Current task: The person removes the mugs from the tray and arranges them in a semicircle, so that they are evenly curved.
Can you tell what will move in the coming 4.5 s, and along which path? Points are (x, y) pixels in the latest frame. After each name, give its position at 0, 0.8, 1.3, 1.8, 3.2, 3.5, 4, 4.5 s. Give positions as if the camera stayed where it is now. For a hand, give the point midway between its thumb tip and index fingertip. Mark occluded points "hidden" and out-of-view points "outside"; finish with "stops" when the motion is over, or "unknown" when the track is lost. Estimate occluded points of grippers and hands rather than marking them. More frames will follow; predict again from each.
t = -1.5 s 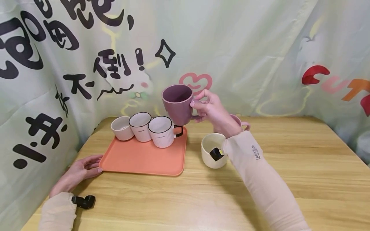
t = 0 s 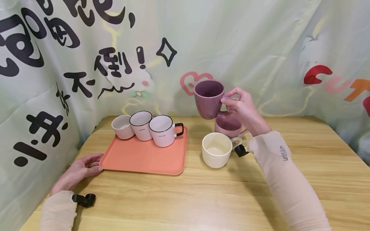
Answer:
dark purple mug: (209, 99) (226, 96) (233, 95) (241, 94) (247, 107) (246, 110) (247, 115) (246, 115)
right hand: (227, 98) (245, 96) (253, 96) (260, 95) (263, 109) (262, 113) (263, 119) (264, 119)

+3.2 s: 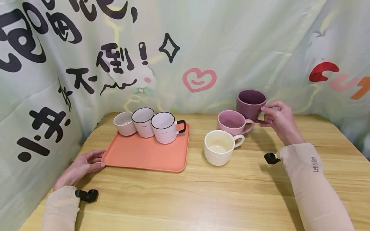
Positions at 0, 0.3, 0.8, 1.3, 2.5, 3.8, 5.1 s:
right hand: (267, 107) (266, 111) (267, 117) (267, 117) (267, 119) (269, 115) (233, 84)

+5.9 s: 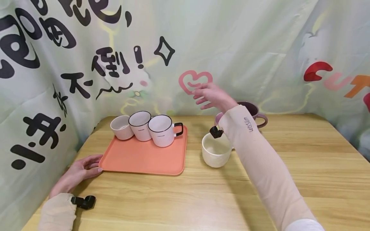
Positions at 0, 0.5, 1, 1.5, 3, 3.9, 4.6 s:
white mug with black rim and handle: (161, 131) (161, 131) (161, 131) (161, 131) (164, 123) (171, 112) (186, 104)
right hand: (196, 92) (185, 101) (177, 109) (175, 118) (174, 115) (185, 104) (201, 98)

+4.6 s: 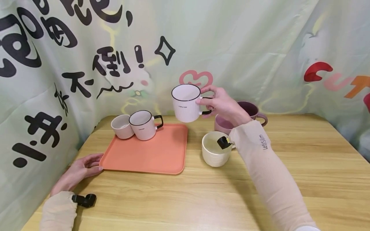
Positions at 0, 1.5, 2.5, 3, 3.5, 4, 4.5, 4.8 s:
white mug with black rim and handle: (187, 103) (223, 96) (247, 95) (260, 95) (270, 96) (276, 96) (278, 102) (278, 108)
right hand: (202, 97) (238, 92) (264, 92) (279, 92) (289, 94) (293, 94) (295, 100) (293, 107)

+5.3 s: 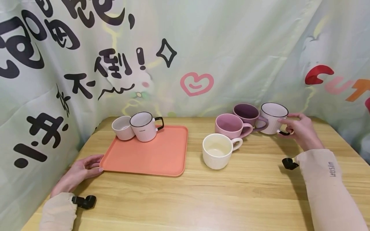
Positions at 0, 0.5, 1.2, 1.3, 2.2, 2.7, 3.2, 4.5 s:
right hand: (286, 117) (283, 123) (285, 127) (285, 127) (294, 97) (272, 86) (246, 87) (194, 96)

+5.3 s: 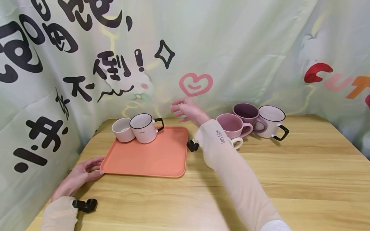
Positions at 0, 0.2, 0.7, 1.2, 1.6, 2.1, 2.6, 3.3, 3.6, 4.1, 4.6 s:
white mug with black rim and handle: (143, 128) (143, 128) (143, 128) (143, 128) (144, 129) (146, 130) (147, 121) (159, 108) (168, 105) (178, 102) (193, 100)
right hand: (174, 106) (171, 109) (166, 116) (161, 117) (160, 122) (156, 127) (160, 118) (171, 105) (181, 102) (193, 100) (208, 98)

